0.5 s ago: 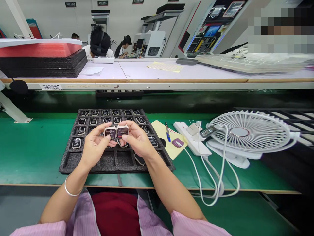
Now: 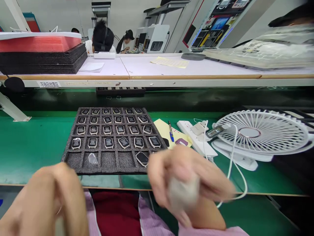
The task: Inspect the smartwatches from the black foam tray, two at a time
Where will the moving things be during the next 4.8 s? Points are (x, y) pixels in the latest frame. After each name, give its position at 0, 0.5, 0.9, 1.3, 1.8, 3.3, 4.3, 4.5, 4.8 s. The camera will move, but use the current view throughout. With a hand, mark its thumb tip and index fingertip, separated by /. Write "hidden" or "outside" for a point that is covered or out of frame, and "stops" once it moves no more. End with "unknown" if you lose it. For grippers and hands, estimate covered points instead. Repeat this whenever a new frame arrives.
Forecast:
square silver smartwatch: (104, 139) (98, 142) (94, 145) (92, 148) (75, 155) (72, 159) stops
square silver smartwatch: (184, 191) (140, 148) (111, 140) (107, 142) (105, 142) (94, 160) stops
square silver smartwatch: (142, 158) hidden hidden hidden hidden (147, 159) (104, 126) stops
square silver smartwatch: (159, 158) (159, 158) (159, 158) (159, 158) (159, 158) (160, 159) (116, 126) stops
right hand: (187, 166)/(161, 178) (156, 141)/(134, 143) (110, 142)/(109, 134) (106, 144)/(106, 137) (106, 152)/(106, 133) (156, 156)/(161, 156) (119, 127)/(113, 118) (120, 130)/(113, 121) (121, 130)/(114, 120)

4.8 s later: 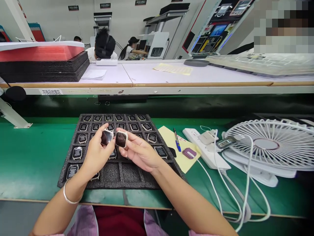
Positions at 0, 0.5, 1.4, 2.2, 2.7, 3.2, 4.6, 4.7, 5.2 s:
square silver smartwatch: (107, 137) (107, 139) (107, 139) (106, 138) (107, 138) (108, 138) (113, 138) stops
square silver smartwatch: (121, 139) (121, 141) (123, 142) (125, 141) (125, 141) (124, 142) (128, 137) stops
left hand: (114, 139)/(108, 125) (115, 140)/(110, 126) (115, 140)/(111, 126) (114, 141)/(110, 125) (117, 140)/(111, 126) (116, 140)/(111, 126) (115, 139)/(112, 131) stops

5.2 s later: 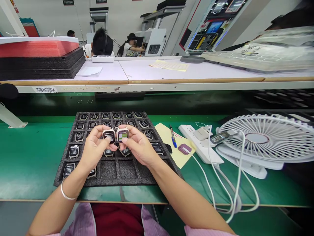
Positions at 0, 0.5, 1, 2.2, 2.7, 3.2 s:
square silver smartwatch: (109, 136) (109, 135) (112, 137) (110, 137) (140, 231) (94, 156)
square silver smartwatch: (123, 136) (123, 135) (125, 135) (123, 136) (121, 131) (154, 169)
left hand: (112, 137)/(108, 130) (112, 139)/(109, 129) (109, 133)/(111, 130) (114, 136)/(110, 130) outside/(158, 202) (104, 174)/(94, 133)
right hand: (121, 139)/(118, 128) (121, 140)/(119, 127) (124, 133)/(121, 128) (122, 139)/(120, 128) (121, 140)/(119, 122) (152, 192)/(143, 148)

